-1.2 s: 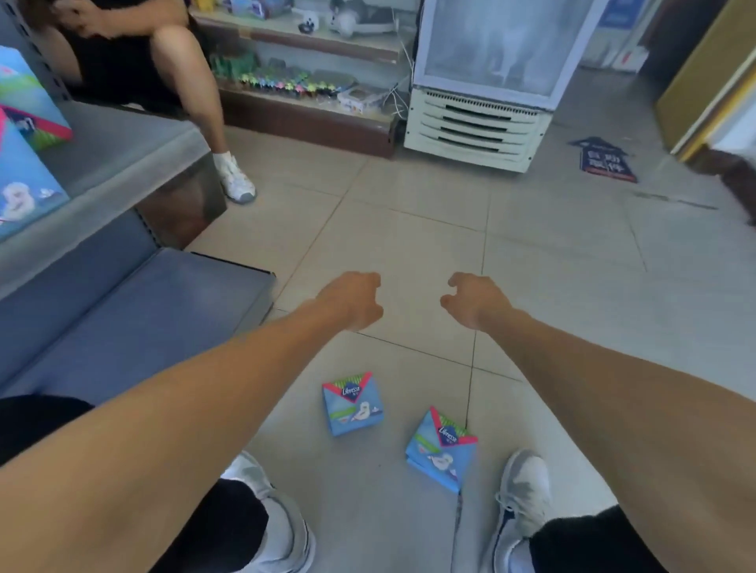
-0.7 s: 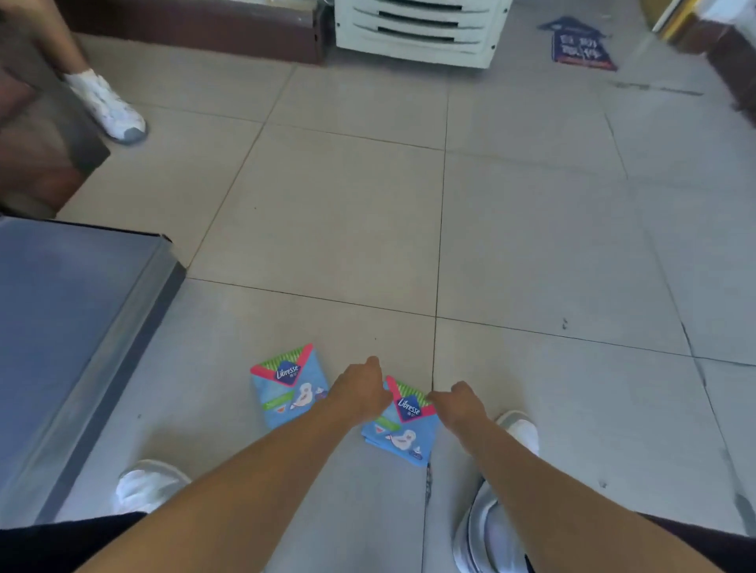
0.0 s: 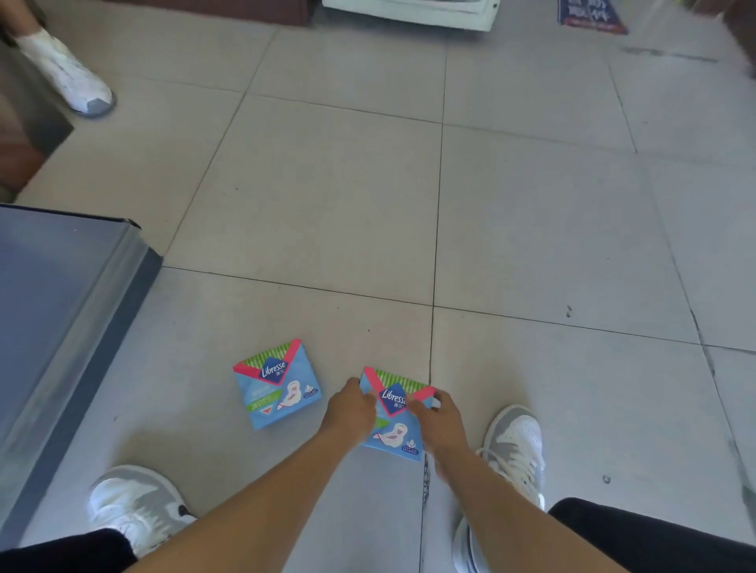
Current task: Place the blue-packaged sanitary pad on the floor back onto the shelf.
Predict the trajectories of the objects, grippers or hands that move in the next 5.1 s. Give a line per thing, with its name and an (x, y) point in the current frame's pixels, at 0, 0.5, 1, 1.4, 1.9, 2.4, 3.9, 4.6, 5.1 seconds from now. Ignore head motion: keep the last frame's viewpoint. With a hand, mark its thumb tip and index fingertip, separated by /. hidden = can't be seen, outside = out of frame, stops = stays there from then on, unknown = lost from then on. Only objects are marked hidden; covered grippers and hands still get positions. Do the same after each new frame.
blue Libresse sanitary pad pack: (396, 413) (236, 284) hidden hidden hidden outside outside stops
left hand: (367, 389)/(363, 393) (154, 273)/(160, 243) unknown
right hand: (405, 400)/(415, 395) (220, 255)/(255, 234) unknown

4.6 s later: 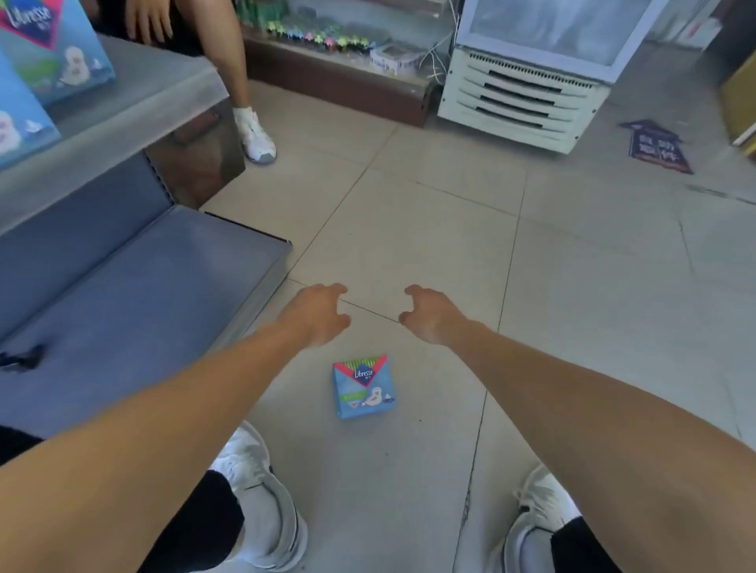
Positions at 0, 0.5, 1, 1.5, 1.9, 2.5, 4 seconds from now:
blue Libresse sanitary pad pack: (364, 386) (365, 378) (361, 379) (354, 346) (326, 258) outside outside
left hand: (348, 314)/(342, 284) (347, 385)/(331, 361) (354, 391)/(340, 374) (343, 354)/(321, 320) (316, 271)/(297, 235) outside outside
right hand: (404, 312)/(410, 290) (393, 378)/(398, 356) (359, 384)/(372, 357) (359, 355)/(370, 314) (354, 267)/(357, 223) outside (78, 22)/outside

